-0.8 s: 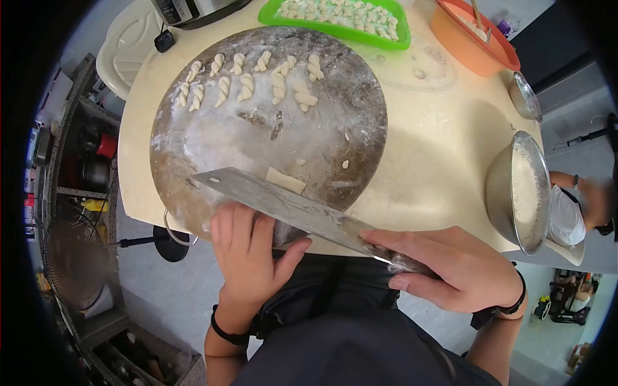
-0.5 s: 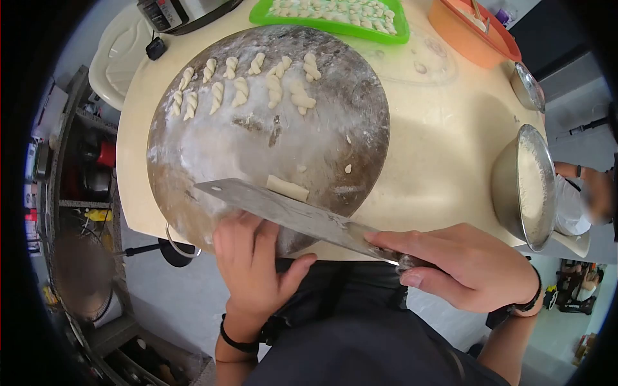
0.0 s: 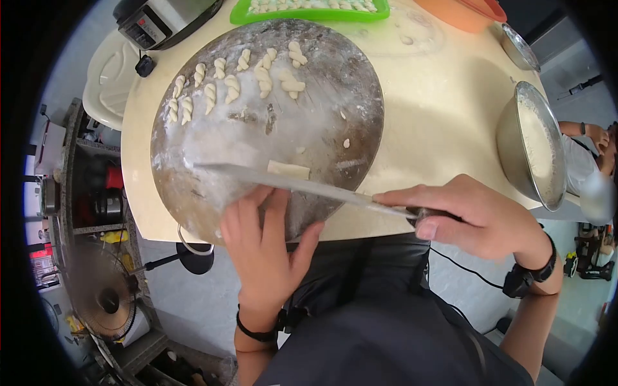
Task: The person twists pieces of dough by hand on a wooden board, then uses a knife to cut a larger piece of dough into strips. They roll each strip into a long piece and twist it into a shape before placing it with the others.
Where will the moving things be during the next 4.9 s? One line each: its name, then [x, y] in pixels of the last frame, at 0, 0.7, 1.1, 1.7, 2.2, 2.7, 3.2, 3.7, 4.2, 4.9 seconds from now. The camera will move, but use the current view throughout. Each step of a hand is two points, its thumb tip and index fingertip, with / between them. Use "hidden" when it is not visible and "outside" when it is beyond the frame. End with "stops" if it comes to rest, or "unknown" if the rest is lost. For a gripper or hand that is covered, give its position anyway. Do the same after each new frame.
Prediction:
metal cleaver: [323, 190] [428, 93] [446, 89] [446, 89] [450, 101] stops
rectangular dough strip: [289, 170] [289, 170] [289, 170] [290, 203] [295, 173] [270, 176] hidden hidden hidden hidden
wedge-shaped dough piece: hidden [282, 202] [218, 170] [209, 166] stops
left hand: [317, 225]/[284, 185] [275, 223]/[274, 201] [213, 190]/[210, 171] [328, 256]/[282, 199] [334, 222]/[289, 165] [299, 220]/[268, 175] [247, 236]/[233, 200] [207, 244]/[217, 205] [200, 241]/[218, 206] [222, 236]/[233, 214]
right hand: [416, 229]/[380, 194] [463, 159]/[459, 128] [458, 139]/[464, 117] [452, 136]/[470, 103] [365, 181]/[363, 141] [297, 184]/[287, 166] [292, 252]/[288, 184] [288, 258]/[282, 185] [277, 254]/[269, 172] [280, 254]/[270, 175]

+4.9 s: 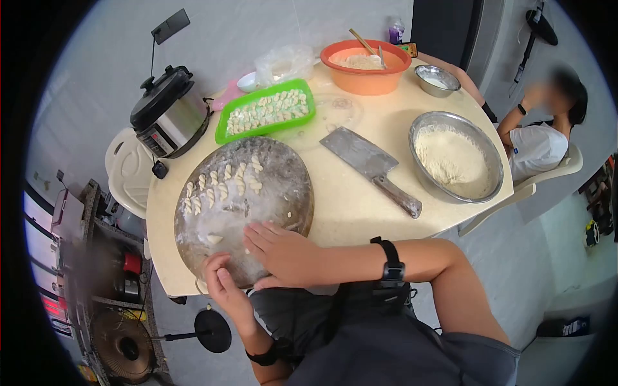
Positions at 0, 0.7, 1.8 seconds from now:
right hand: [259, 286]/[248, 238] [247, 275]/[239, 230] [256, 287]/[248, 239]

